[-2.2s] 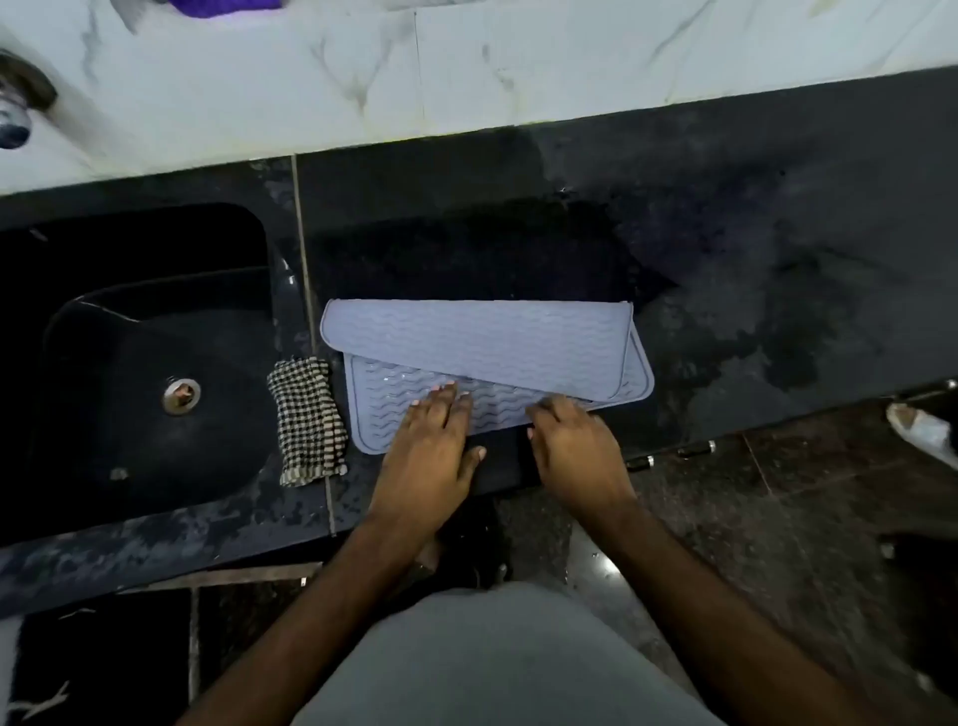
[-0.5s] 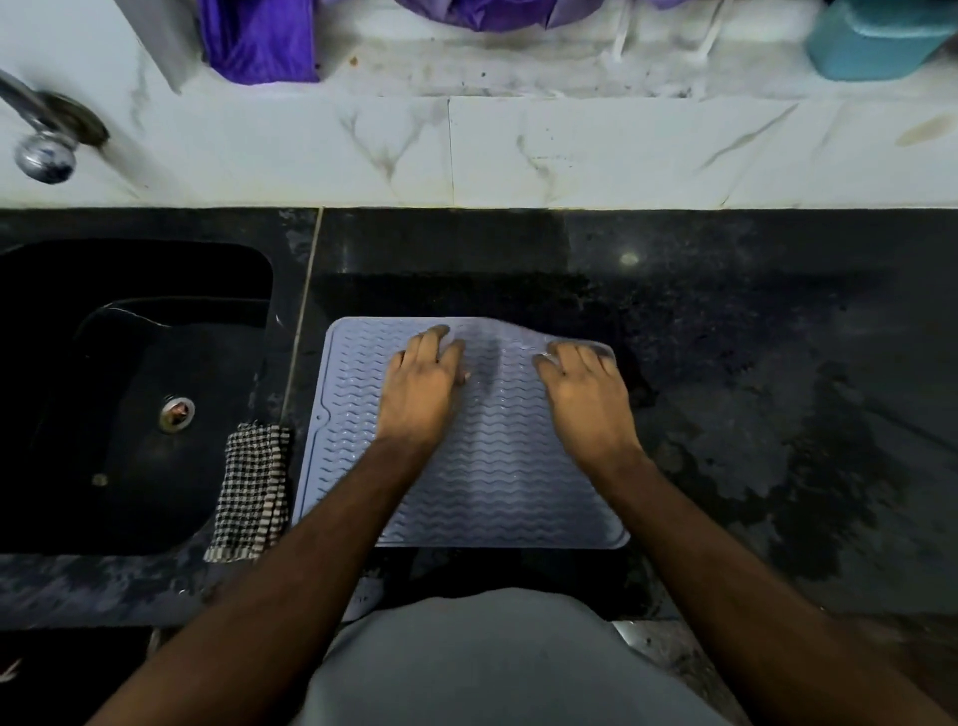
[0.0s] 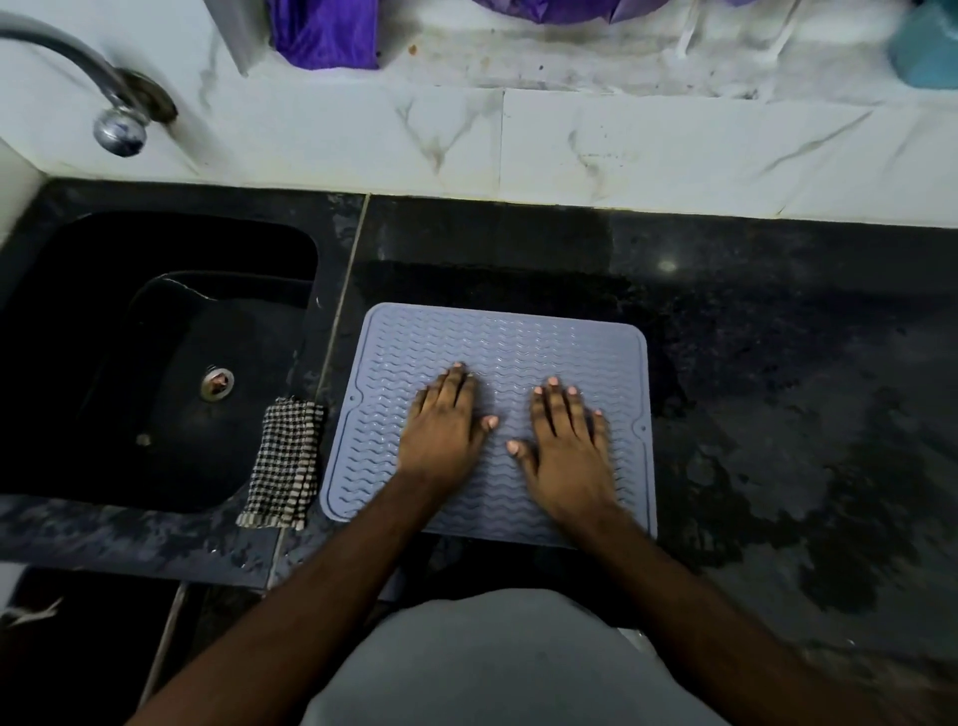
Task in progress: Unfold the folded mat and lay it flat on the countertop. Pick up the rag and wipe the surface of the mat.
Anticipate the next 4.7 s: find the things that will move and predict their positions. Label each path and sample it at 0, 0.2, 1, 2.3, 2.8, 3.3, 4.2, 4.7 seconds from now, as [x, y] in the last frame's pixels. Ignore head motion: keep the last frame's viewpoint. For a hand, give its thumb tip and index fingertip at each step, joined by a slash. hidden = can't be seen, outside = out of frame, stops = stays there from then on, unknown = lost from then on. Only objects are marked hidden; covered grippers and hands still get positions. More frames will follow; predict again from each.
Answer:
black-and-white checkered rag: [284, 463] [284, 463] [288, 442] [374, 433] [373, 434] [390, 423] [376, 344] [393, 350]
left hand: [493, 413]/[467, 372] [473, 423]/[449, 382] [293, 444]/[250, 418] [354, 408]/[361, 416] [338, 416]/[356, 416] [354, 421]/[367, 411] [350, 306]/[352, 309] [370, 343]/[379, 329]
right hand: [515, 438]/[542, 389] [489, 443]/[516, 392] [301, 457]/[318, 406] [395, 401]/[401, 401] [384, 412]/[381, 406] [386, 414]/[395, 395] [368, 323]/[390, 305] [385, 345]/[387, 307]

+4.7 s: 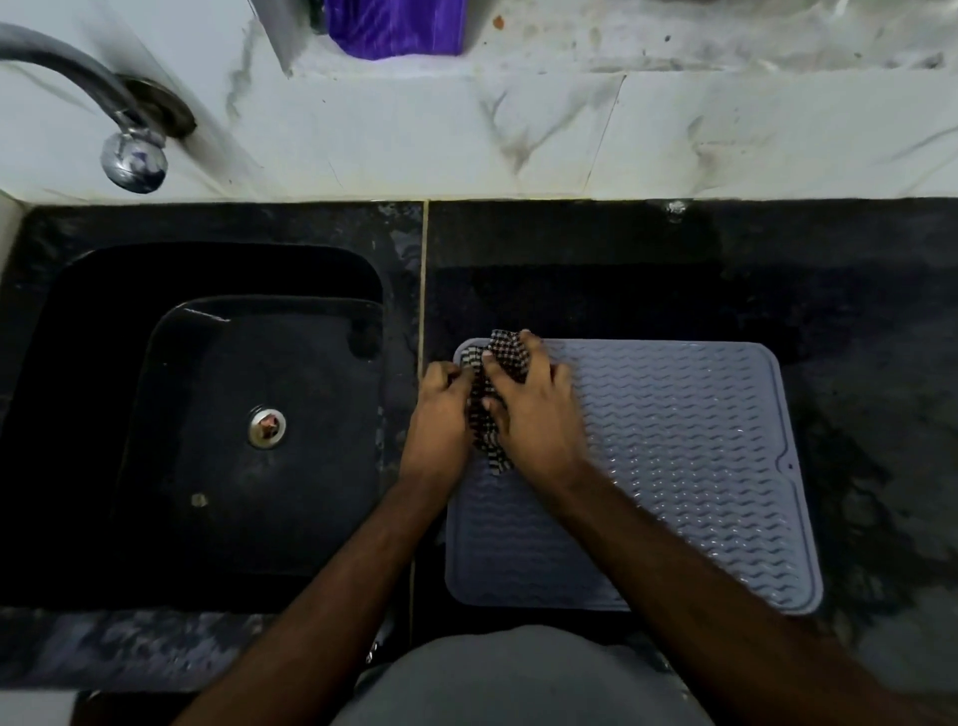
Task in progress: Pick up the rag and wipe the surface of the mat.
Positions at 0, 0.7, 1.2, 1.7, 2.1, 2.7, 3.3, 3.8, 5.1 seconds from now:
black-and-white checkered rag: [494, 397] [510, 399] [533, 404] [544, 404] [568, 401] [675, 406] [714, 402] [764, 409] [493, 404]
left hand: [469, 393]/[473, 373] [475, 388]/[478, 349] [488, 405]/[483, 357] [512, 403]/[473, 363] [537, 403]/[506, 356] [570, 407]/[504, 355] [706, 473]/[677, 391] [712, 475]/[672, 386] [478, 436]/[483, 434]
right hand: [489, 395]/[486, 349] [497, 373]/[488, 359] [517, 374]/[508, 354] [540, 381]/[530, 348] [562, 375]/[551, 347] [687, 386]/[661, 351] [703, 397]/[714, 361] [782, 389]/[780, 384] [503, 380]/[504, 355]

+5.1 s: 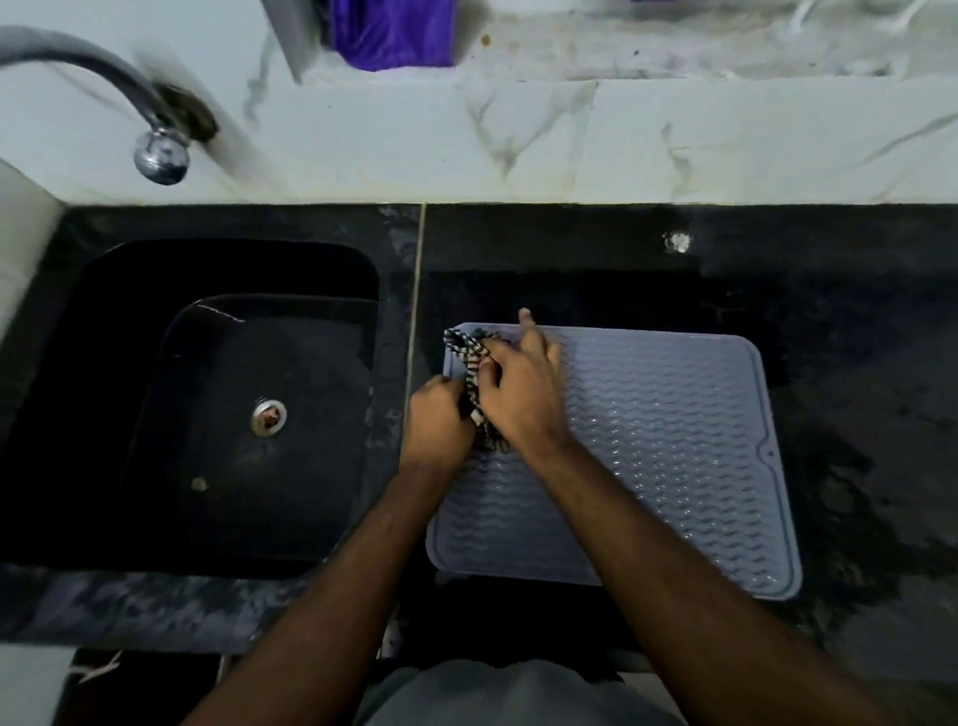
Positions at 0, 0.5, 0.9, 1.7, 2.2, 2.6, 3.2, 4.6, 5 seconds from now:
black-and-white checkered rag: [476, 383] [465, 380] [476, 397] [479, 390] [494, 372] [590, 391] [668, 389] [490, 404] [486, 397]
left hand: [461, 414]/[466, 413] [449, 393]/[474, 389] [447, 385]/[457, 368] [450, 388]/[451, 363] [487, 404]/[463, 366] [495, 400]/[462, 373] [652, 428]/[587, 354] [457, 416]/[460, 407] [456, 412]/[460, 414]
right hand: [485, 359]/[488, 339] [435, 345]/[466, 340] [473, 355]/[513, 338] [482, 364]/[477, 343] [467, 360]/[459, 338] [590, 373]/[568, 339] [660, 377]/[644, 351] [487, 376]/[482, 332] [471, 391]/[462, 353]

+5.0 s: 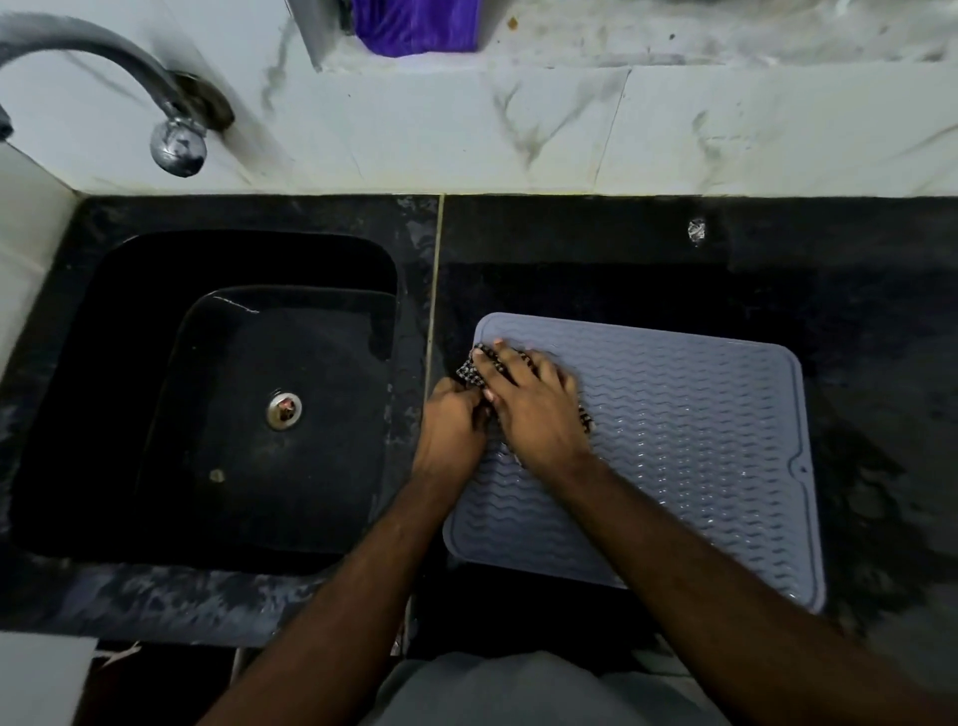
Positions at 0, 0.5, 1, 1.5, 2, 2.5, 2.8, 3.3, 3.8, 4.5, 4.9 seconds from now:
black-and-white checkered rag: [506, 395] [560, 394] [585, 397] [659, 414] [700, 416] [787, 444] [782, 461] [653, 443] [510, 408] [502, 398] [547, 395]
left hand: [476, 410]/[480, 412] [476, 398]/[478, 387] [594, 439]/[524, 354] [677, 452]/[603, 345] [710, 454]/[640, 348] [712, 458]/[658, 356] [715, 456]/[656, 356] [618, 434]/[592, 359] [494, 419]/[495, 411] [489, 427]/[483, 414] [481, 427]/[467, 391]
right hand: [491, 389]/[481, 350] [530, 375]/[540, 351] [564, 400]/[542, 365] [646, 410]/[630, 384] [703, 408]/[686, 381] [809, 427]/[792, 404] [812, 440]/[812, 436] [655, 390]/[664, 384] [518, 395]/[511, 351] [497, 406]/[478, 381] [550, 403]/[521, 378]

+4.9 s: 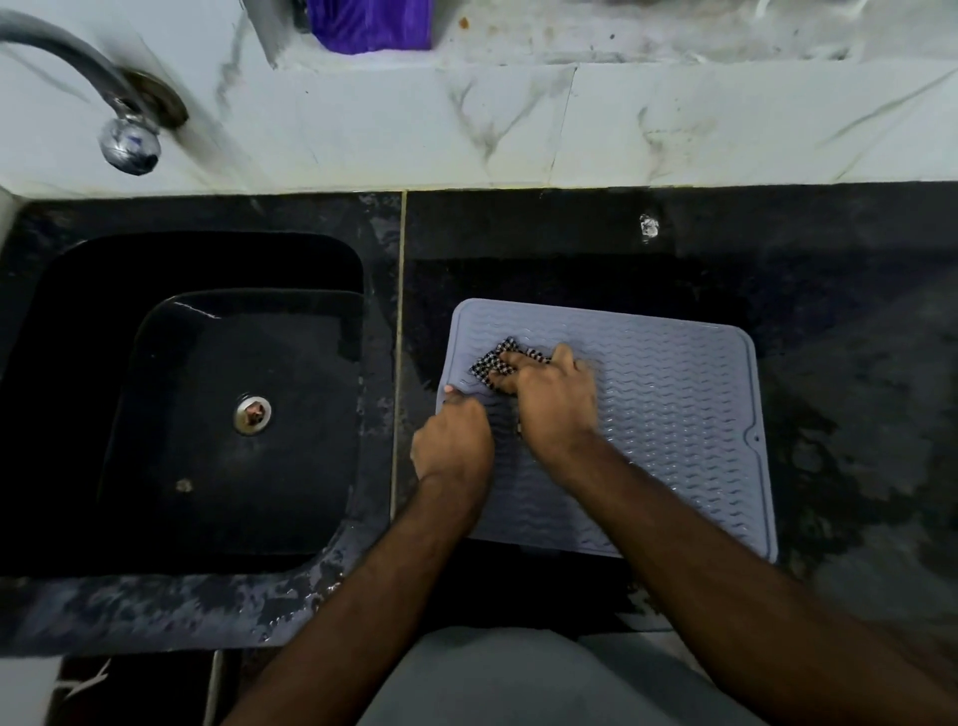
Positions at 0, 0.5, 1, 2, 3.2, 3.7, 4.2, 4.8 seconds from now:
black-and-white checkered rag: [515, 377] [561, 381] [623, 387] [734, 404] [629, 447] [510, 425] [475, 416] [477, 413]
left hand: [454, 412]/[438, 379] [495, 397]/[470, 389] [610, 439]/[543, 346] [724, 476]/[683, 368] [593, 460]/[563, 367] [473, 455]/[480, 409] [447, 433]/[454, 415] [441, 434]/[451, 423]
right hand: [519, 384]/[490, 363] [567, 395]/[540, 371] [622, 397]/[605, 373] [748, 405]/[725, 394] [640, 421]/[640, 427] [494, 394]/[499, 365] [477, 416]/[478, 363] [474, 398]/[446, 375]

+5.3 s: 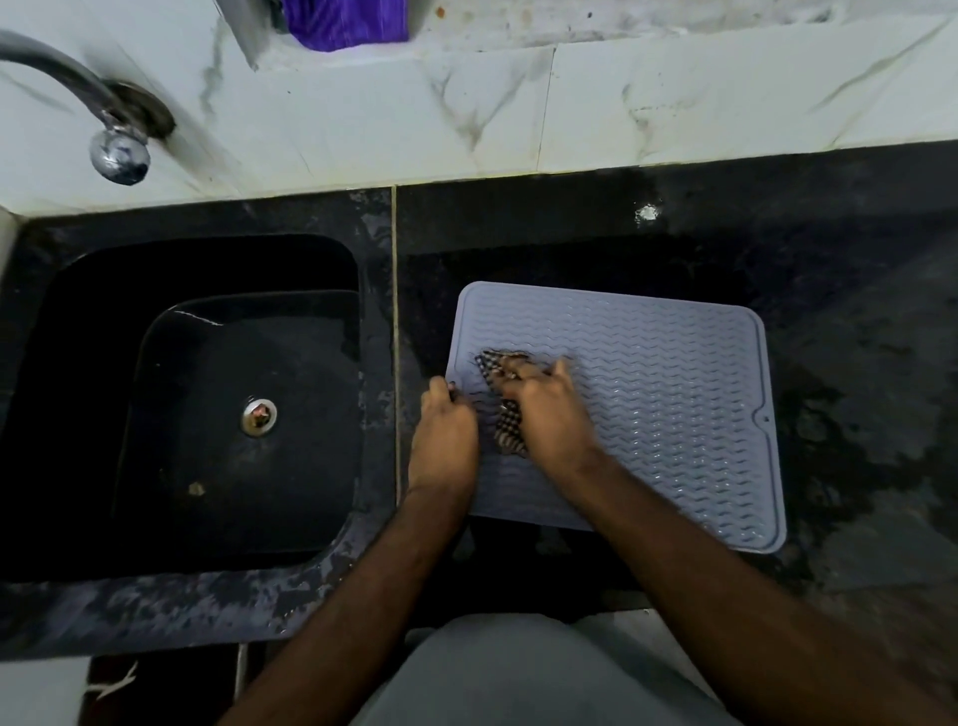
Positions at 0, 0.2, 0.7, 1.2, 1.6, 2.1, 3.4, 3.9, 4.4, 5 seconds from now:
black-and-white checkered rag: [509, 400] [529, 390] [563, 391] [594, 391] [671, 408] [684, 410] [640, 428] [490, 422] [487, 422] [482, 418]
left hand: [452, 411]/[454, 406] [456, 409]/[454, 401] [534, 411]/[465, 368] [603, 429]/[543, 346] [638, 419]/[535, 341] [700, 459]/[638, 352] [598, 437]/[613, 380] [495, 422]/[483, 396] [461, 407]/[473, 396] [453, 413]/[463, 392]
right hand: [509, 399]/[494, 367] [540, 406]/[516, 359] [570, 406]/[552, 363] [594, 421]/[582, 373] [678, 425]/[655, 385] [674, 453]/[668, 386] [653, 413]/[650, 380] [503, 424]/[498, 396] [491, 394]/[504, 384] [484, 391]/[510, 351]

